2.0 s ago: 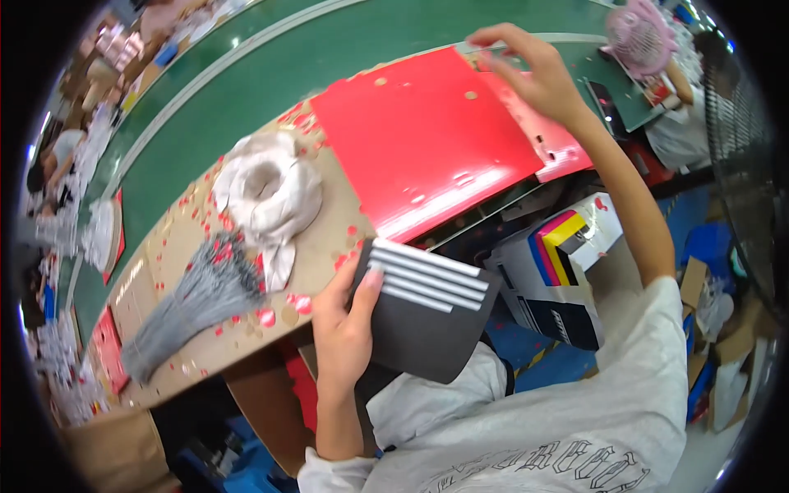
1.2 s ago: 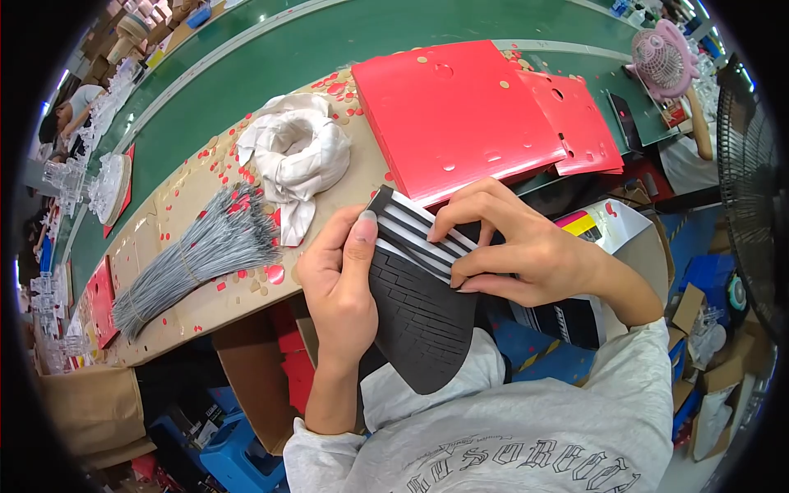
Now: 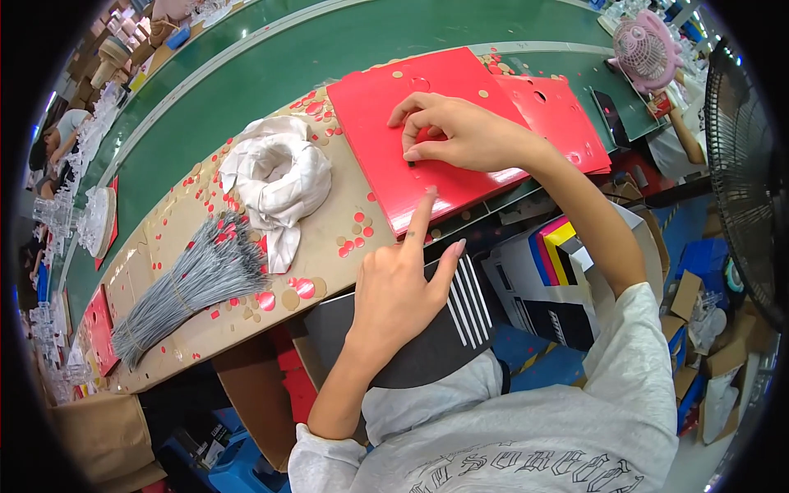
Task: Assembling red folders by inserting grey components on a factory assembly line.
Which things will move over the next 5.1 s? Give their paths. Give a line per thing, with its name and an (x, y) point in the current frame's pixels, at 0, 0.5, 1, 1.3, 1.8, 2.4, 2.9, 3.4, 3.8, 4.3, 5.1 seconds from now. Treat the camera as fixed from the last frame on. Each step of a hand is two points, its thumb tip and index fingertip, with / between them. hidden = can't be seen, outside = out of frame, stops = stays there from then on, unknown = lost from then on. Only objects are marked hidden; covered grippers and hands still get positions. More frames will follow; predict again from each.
black foam pad sheet with white stripes: (432, 330) (442, 324) (449, 312) (449, 313) (449, 312) (456, 351) (441, 310) (430, 280) (403, 297) (394, 298) (379, 291)
red die-cut cardboard sheet: (422, 138) (422, 138) (422, 138) (430, 136) (433, 123) (589, 66) (567, 124) stops
small black foam pad: (411, 163) (408, 162) (408, 162) (408, 162) (409, 162) (581, 86) (544, 140) stops
left hand: (459, 251)/(421, 192) (438, 244)/(421, 184) (439, 240)/(423, 185) (442, 241)/(421, 185) (439, 234)/(420, 184) (412, 299)/(406, 273) (395, 240)/(390, 229) (371, 228)/(373, 197) (337, 233)/(337, 203) (313, 240)/(307, 208) (299, 239)/(288, 212)
right hand: (411, 154)/(416, 152) (431, 106)/(425, 90) (428, 76)/(410, 70) (415, 59)/(403, 51) (414, 60)/(400, 27) outside (534, 50)/(530, 45) (466, 301)/(449, 288) (455, 312)/(451, 305) (451, 321)/(432, 315) (439, 320)/(426, 308)

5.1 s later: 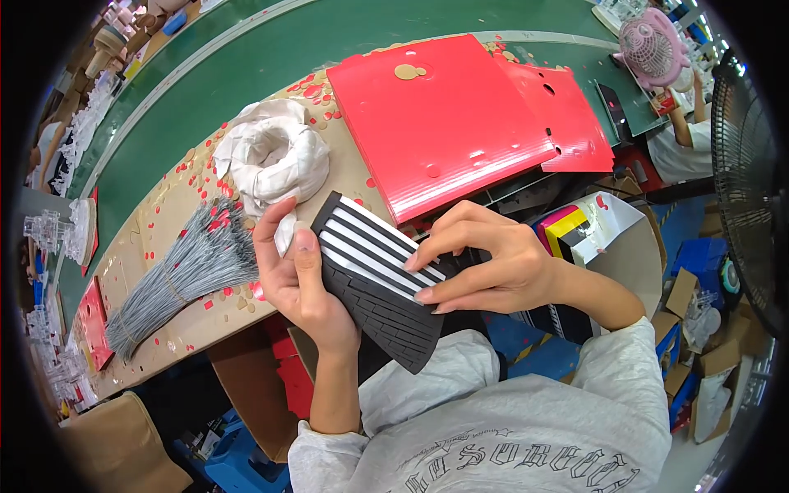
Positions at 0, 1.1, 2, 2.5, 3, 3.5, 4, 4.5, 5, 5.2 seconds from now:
black foam pad sheet with white stripes: (380, 281) (455, 315) (457, 306) (452, 304) (452, 313) (451, 350) (439, 306) (429, 291) (418, 313) (417, 316)
red die-cut cardboard sheet: (438, 123) (438, 123) (438, 123) (435, 118) (444, 115) (594, 72) (565, 115) stops
small black foam pad: hidden (412, 150) (411, 148) (411, 148) (411, 151) (587, 87) (549, 127) stops
left hand: (296, 226)/(284, 197) (456, 236)/(427, 180) (447, 230)/(425, 173) (449, 230)/(425, 172) (447, 233)/(425, 175) (426, 296)/(412, 302) (384, 238)/(383, 254) (367, 224)/(390, 224) (370, 265)/(374, 248) (380, 261)/(386, 257)
right hand: (441, 311)/(428, 300) (409, 144)/(416, 140) (437, 52)/(429, 42) (420, 44)/(412, 35) (410, 28)/(412, 23) (570, 1)/outside (531, 39)/(534, 40) (446, 279)/(422, 254) (433, 260)/(411, 252) (434, 267)/(409, 264)

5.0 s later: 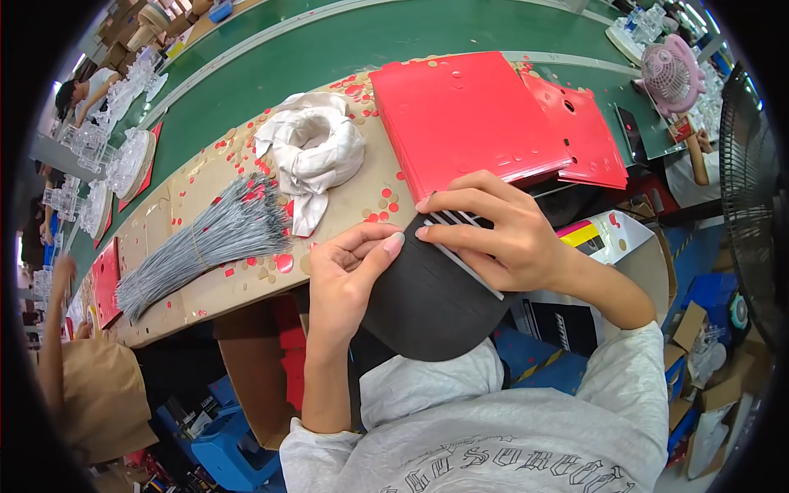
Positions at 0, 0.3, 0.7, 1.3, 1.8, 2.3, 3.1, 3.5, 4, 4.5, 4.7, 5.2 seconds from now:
black foam pad sheet with white stripes: (434, 290) (432, 295) (431, 293) (441, 300) (457, 306) (468, 303) (474, 291) (475, 288) (478, 287) (501, 295) (488, 316) (475, 302)
red die-cut cardboard sheet: (466, 126) (466, 126) (466, 126) (466, 126) (466, 126) (466, 126) (466, 126) (466, 126) (470, 114) (536, 69) (606, 82) (586, 129)
small black foam pad: hidden hidden hidden hidden (458, 151) (444, 149) (444, 149) (444, 149) (451, 140) (533, 89) (587, 88) (572, 143)
left hand: (395, 241)/(400, 228) (404, 241)/(410, 238) (409, 244)/(410, 247) (428, 250)/(429, 250) (446, 237)/(444, 208) (475, 228)/(459, 173) (465, 223)/(456, 170) (464, 221)/(458, 169) (467, 224)/(458, 171) (474, 242)/(484, 212) (454, 250)/(464, 231) (440, 236)/(440, 216)
right hand: (452, 242)/(434, 229) (453, 251)/(431, 242) (448, 258)/(434, 245) (456, 266)/(449, 248) (470, 153)/(463, 146) (453, 147)/(448, 142) (462, 85)/(455, 69) (463, 64)/(455, 54) (460, 40)/(470, 29) outside (588, 16)/(587, 21) (563, 69)/(565, 69)

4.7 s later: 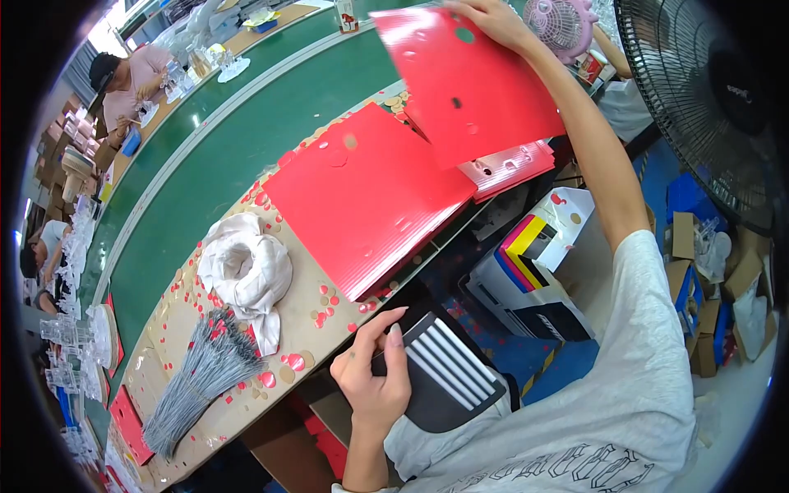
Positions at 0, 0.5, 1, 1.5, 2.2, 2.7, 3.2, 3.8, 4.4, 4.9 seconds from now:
black foam pad sheet with white stripes: (444, 375) (429, 365) (405, 357) (417, 370) (430, 363) (428, 347) (427, 349) (428, 350) (429, 350) (420, 377)
red die-cut cardboard sheet: (475, 84) (477, 141) (477, 141) (477, 141) (477, 141) (477, 141) (477, 141) (477, 141) (477, 141) hidden
red die-cut cardboard sheet: (367, 197) (367, 197) (367, 197) (367, 197) (367, 197) (367, 197) (367, 197) (367, 197) (352, 199) (491, 125)
small black foam pad: (456, 104) (472, 157) (472, 157) (472, 157) (472, 157) (472, 157) (472, 157) hidden hidden hidden
small black foam pad: hidden hidden hidden hidden (354, 223) (346, 238) (344, 238) (344, 238) (344, 237) (489, 142)
left hand: (389, 331)/(390, 313) (373, 322)/(366, 304) (343, 324)/(318, 295) (347, 335)/(327, 313) (390, 312)/(347, 267) (386, 298)/(362, 257) (391, 307)/(360, 255) (389, 301)/(362, 254) (390, 303)/(362, 256) (367, 339)/(368, 338)
right hand: (438, 16)/(442, 20) (440, 81)/(443, 78) (397, 355)/(374, 339) (395, 360)/(386, 353) (360, 218)/(362, 214) (343, 236)/(348, 227) (353, 178)/(342, 162) (343, 130)/(332, 124) (318, 132)/(308, 107) (457, 65)/(459, 64)

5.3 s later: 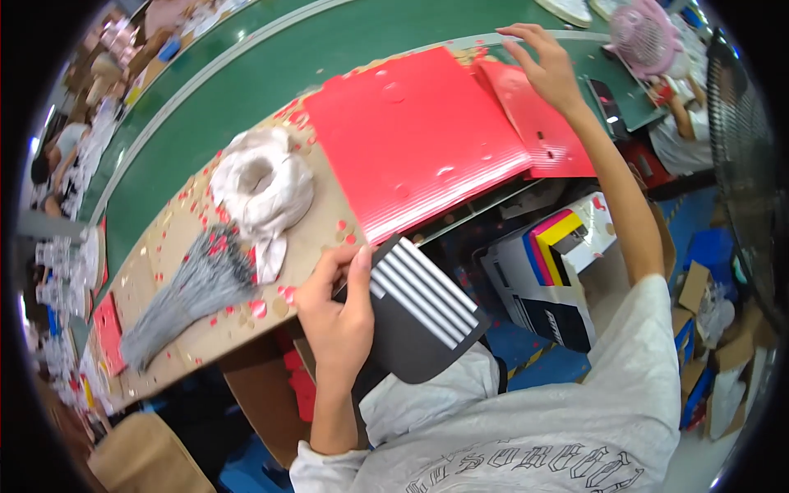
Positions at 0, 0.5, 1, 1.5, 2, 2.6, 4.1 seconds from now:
black foam pad sheet with white stripes: (417, 313) (406, 321) (401, 331) (434, 329) (438, 315) (441, 310) (446, 328)
red die-cut cardboard sheet: (414, 141) (414, 141) (414, 141) (414, 141) (414, 141) (414, 141) (553, 85)
small black foam pad: hidden hidden hidden (393, 163) (388, 169) (386, 168) (527, 97)
left hand: (367, 252)/(367, 253) (353, 267)/(332, 234) (354, 274)/(326, 240) (415, 256)/(378, 195) (414, 246)/(401, 192) (414, 256)/(398, 194) (413, 276)/(412, 232)
right hand: (510, 53)/(507, 42) (406, 314)/(387, 300) (401, 317)/(385, 307) (397, 156)/(398, 150) (387, 162)/(389, 153) (410, 105)/(403, 87) (563, 16)/(547, 4)

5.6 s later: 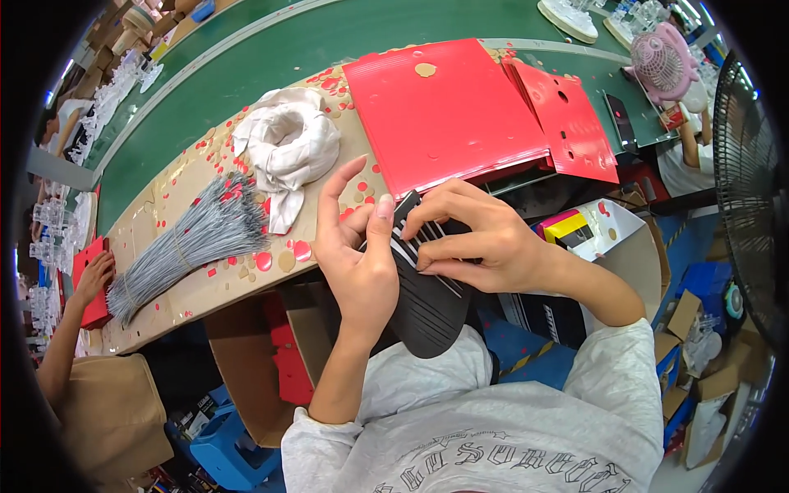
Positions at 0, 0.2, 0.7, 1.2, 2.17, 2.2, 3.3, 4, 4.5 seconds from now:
black foam pad sheet with white stripes: (427, 279) (431, 279) (455, 283) (453, 288) (459, 282) (459, 281) (460, 284) (455, 283) (434, 311)
red die-cut cardboard sheet: (444, 116) (444, 116) (444, 116) (444, 116) (444, 116) (444, 116) (443, 106) (451, 99) (577, 84)
small black foam pad: hidden hidden (446, 170) (418, 139) (415, 139) (415, 139) (419, 135) (426, 131) (578, 96)
left hand: (384, 202)/(359, 164) (382, 197)/(354, 163) (426, 210)/(390, 158) (440, 215)/(428, 164) (435, 221)/(427, 160) (435, 220)/(428, 161) (437, 221)/(429, 160) (427, 216)/(427, 161) (379, 260)/(392, 210)
right hand: (431, 269)/(428, 257) (435, 274)/(419, 259) (449, 169)/(446, 164) (421, 135)/(422, 130) (433, 89)/(425, 74) (433, 89)/(426, 74) (434, 43)/(434, 19) (438, 40)/(431, 6) (583, 16)/(579, 13)

